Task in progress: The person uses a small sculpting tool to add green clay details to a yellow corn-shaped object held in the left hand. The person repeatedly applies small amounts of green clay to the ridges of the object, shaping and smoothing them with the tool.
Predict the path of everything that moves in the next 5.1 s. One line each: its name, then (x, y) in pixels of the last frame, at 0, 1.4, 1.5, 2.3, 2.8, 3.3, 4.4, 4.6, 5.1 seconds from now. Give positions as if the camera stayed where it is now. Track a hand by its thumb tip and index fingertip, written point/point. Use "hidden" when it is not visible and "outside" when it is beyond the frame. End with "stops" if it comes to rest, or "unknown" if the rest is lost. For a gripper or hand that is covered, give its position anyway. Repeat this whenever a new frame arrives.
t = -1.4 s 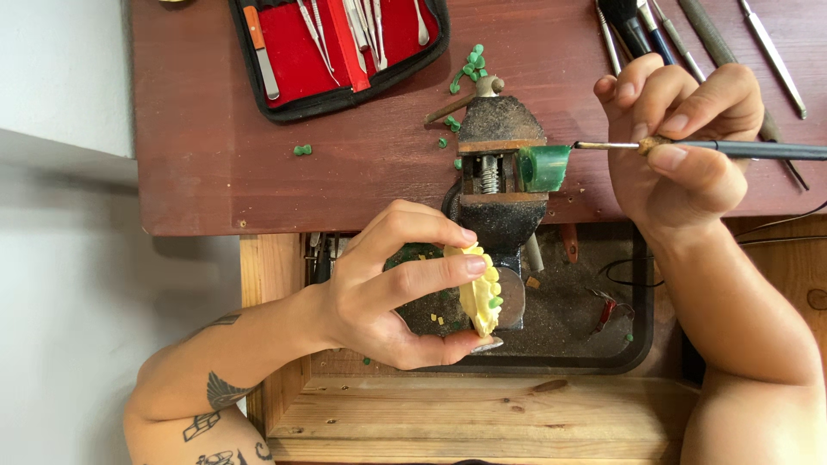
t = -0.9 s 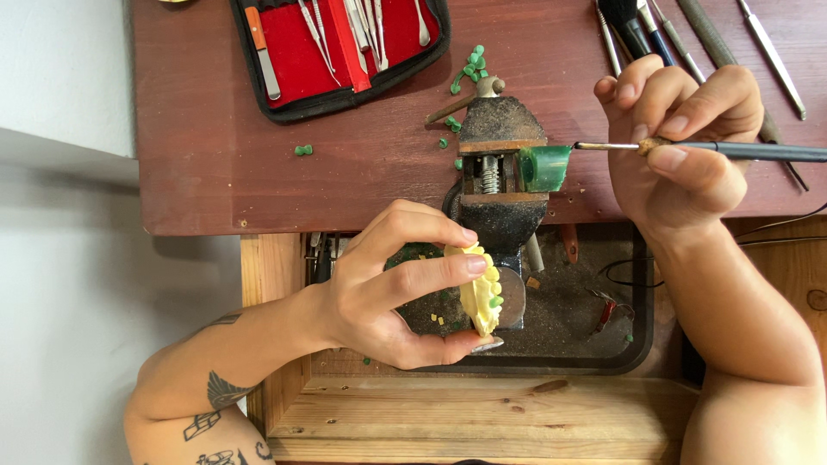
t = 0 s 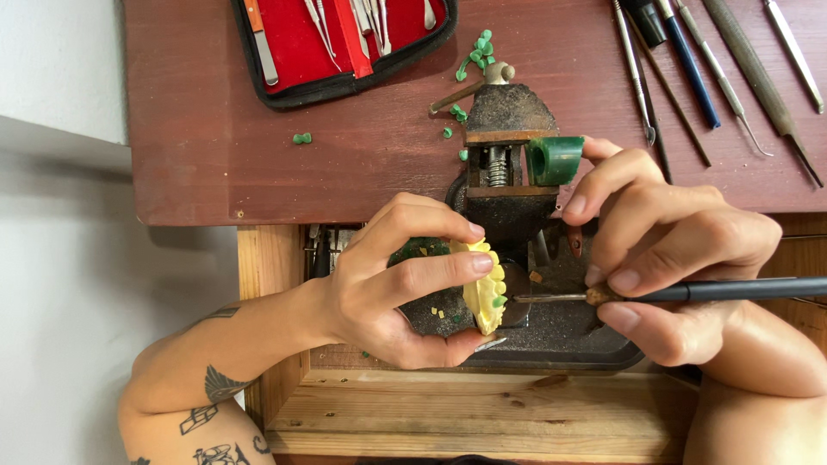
yellow dental model with green wax tooth: (483, 289) (474, 307) stops
dark-handled wax sculpting pen: (672, 292) (659, 298) (660, 298) (660, 296) (668, 295) (660, 292) (664, 292) (664, 292) (739, 212)
left hand: (489, 325)/(484, 266) (454, 353)/(491, 269) (454, 351)/(491, 269) (456, 350)/(493, 267) (454, 351)/(491, 267) (459, 348)/(493, 266) (457, 349)/(491, 267) (458, 348)/(493, 267) (466, 347)/(478, 258)
right hand: (613, 308)/(628, 285) (599, 315)/(613, 299) (599, 315)/(613, 299) (602, 316)/(619, 297) (606, 316)/(623, 293) (604, 310)/(617, 289) (607, 309)/(622, 289) (606, 311)/(620, 291) (695, 235)/(722, 202)

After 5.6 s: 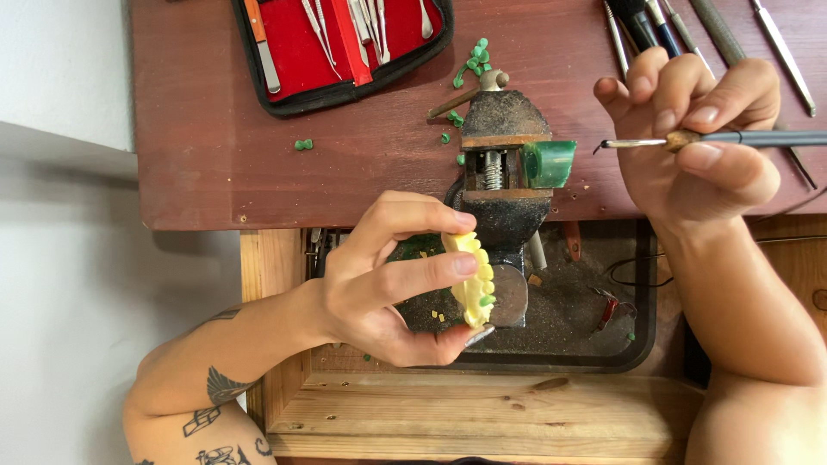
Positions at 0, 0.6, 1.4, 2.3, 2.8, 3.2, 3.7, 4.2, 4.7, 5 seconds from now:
left hand: (477, 317)/(469, 267) (483, 315)/(468, 258) stops
right hand: (690, 159)/(707, 127) (667, 156)/(692, 127) (664, 155)/(690, 129) (666, 154)/(689, 128) (668, 154)/(691, 128) (665, 154)/(691, 128) (665, 152)/(691, 127) (666, 152)/(693, 126) (665, 152)/(691, 127) (679, 156)/(699, 127)

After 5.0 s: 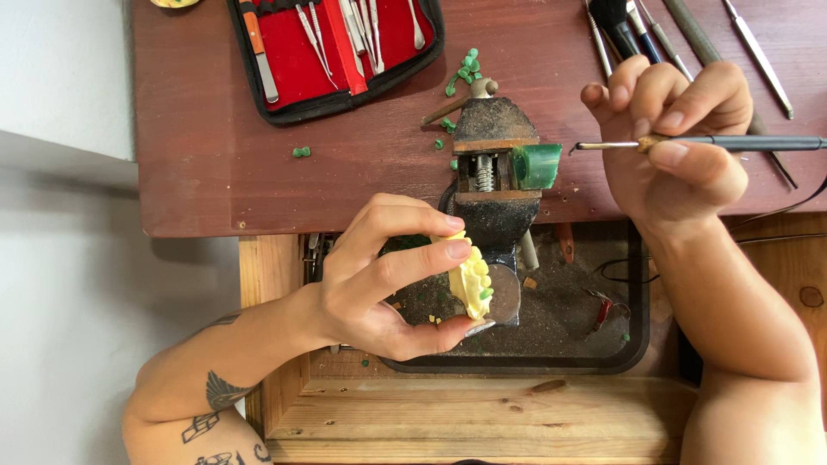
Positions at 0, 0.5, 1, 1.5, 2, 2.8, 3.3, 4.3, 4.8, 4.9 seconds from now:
yellow dental model with green wax tooth: (470, 278) (458, 288) (460, 282) (464, 278) (464, 279) (464, 276) (458, 295) (469, 293) stops
dark-handled wax sculpting pen: (708, 143) (669, 285) (648, 277) (638, 280) (635, 281) (639, 279) (653, 260) (638, 271) stops
left hand: (480, 314)/(459, 251) (464, 305)/(441, 274) (452, 290)/(435, 274) (456, 288)/(438, 265) (454, 289)/(437, 268) (456, 285)/(438, 264) (449, 309)/(433, 276) (463, 312)/(449, 274) stops
right hand: (661, 157)/(678, 130) (617, 301)/(633, 281) (589, 284)/(613, 269) (581, 284)/(605, 270) (578, 286)/(602, 272) (582, 283)/(604, 269) (605, 280)/(629, 253) (583, 289)/(605, 268) stops

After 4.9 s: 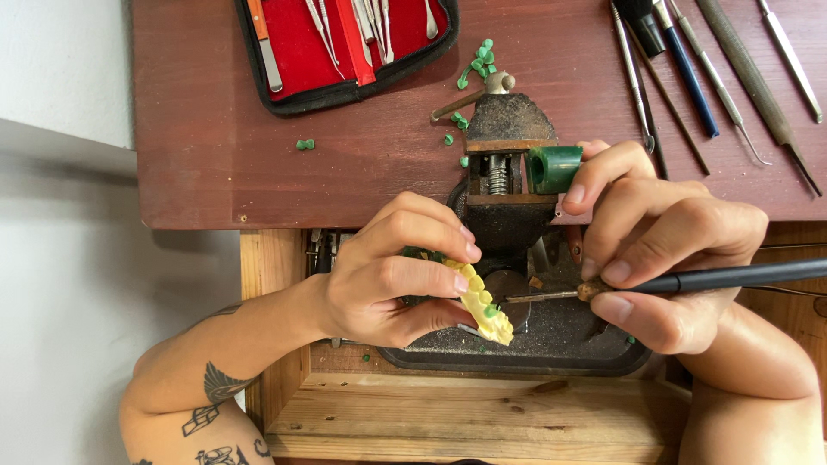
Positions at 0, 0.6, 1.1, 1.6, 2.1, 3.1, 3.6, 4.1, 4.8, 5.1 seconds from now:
yellow dental model with green wax tooth: (479, 302) (479, 303) (480, 302) (479, 301) (480, 301) (488, 299) (484, 288) (496, 307) (483, 316) (481, 308)
dark-handled wax sculpting pen: (662, 284) (660, 285) (665, 283) (664, 283) (694, 264) (735, 138) stops
left hand: (471, 320)/(462, 283) (471, 322)/(462, 285) (471, 322)/(462, 285) (471, 320)/(462, 287) (469, 316)/(463, 284) (496, 378)/(466, 274) (499, 330)/(458, 257) (494, 332)/(480, 283) (461, 299)/(483, 297) (444, 276)/(483, 291)
right hand: (606, 302)/(624, 280) (601, 300)/(625, 280) (610, 299)/(626, 280) (608, 296)/(626, 278) (633, 285)/(657, 264) (684, 153)/(708, 120) (679, 149)/(705, 119) stops

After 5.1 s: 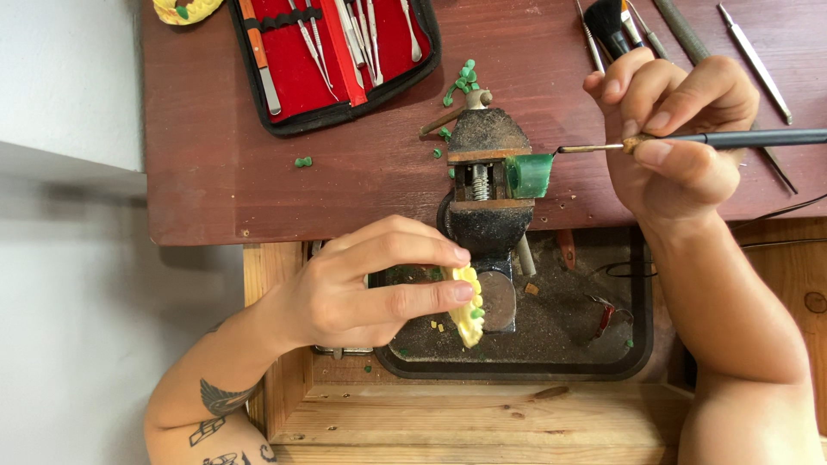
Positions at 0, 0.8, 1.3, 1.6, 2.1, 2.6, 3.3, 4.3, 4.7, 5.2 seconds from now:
yellow dental model with green wax tooth: (465, 305) (464, 298) (455, 291) stops
dark-handled wax sculpting pen: (694, 139) (694, 137) (666, 243) (635, 278) (622, 289) (617, 292) (618, 289) (619, 282) stops
left hand: (430, 276)/(466, 288) (483, 339)/(460, 279) (464, 325)/(448, 273) (467, 324)/(451, 272) (463, 317)/(451, 270) stops
right hand: (641, 154)/(666, 129) (641, 150)/(664, 126) (599, 269)/(615, 244) (569, 295)/(589, 281) (560, 304)/(580, 292) (554, 300)/(574, 292) (557, 294)/(577, 290) (557, 288)/(577, 280) stops

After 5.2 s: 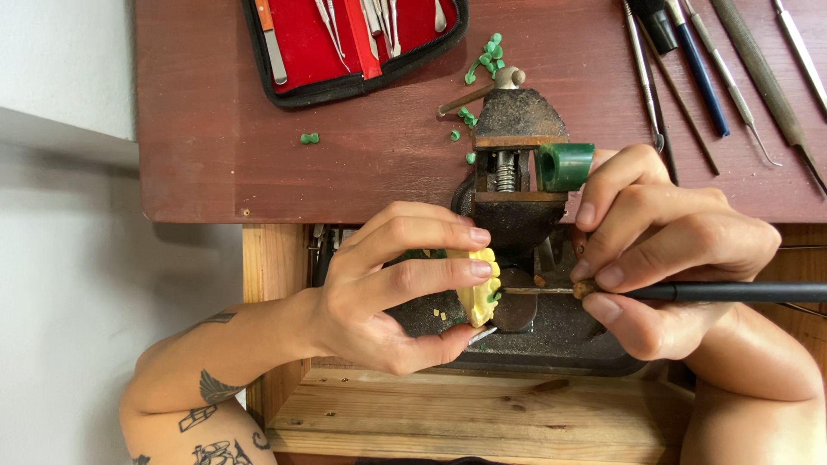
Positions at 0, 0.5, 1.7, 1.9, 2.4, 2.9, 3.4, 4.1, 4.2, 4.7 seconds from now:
dark-handled wax sculpting pen: (662, 291) (665, 291) (667, 291) (670, 290) (692, 278) (752, 148) (750, 152) stops
left hand: (484, 313)/(482, 272) (484, 313)/(478, 272) (483, 313)/(478, 272) (484, 315)/(482, 270) (475, 338)/(481, 268) (482, 328)/(476, 259) stops
right hand: (588, 294)/(614, 286) (590, 291)/(617, 284) (594, 292)/(618, 286) (598, 293)/(624, 287) (625, 294)/(650, 273) (697, 161)/(733, 130) (692, 156)/(721, 129) (687, 162)/(718, 138) stops

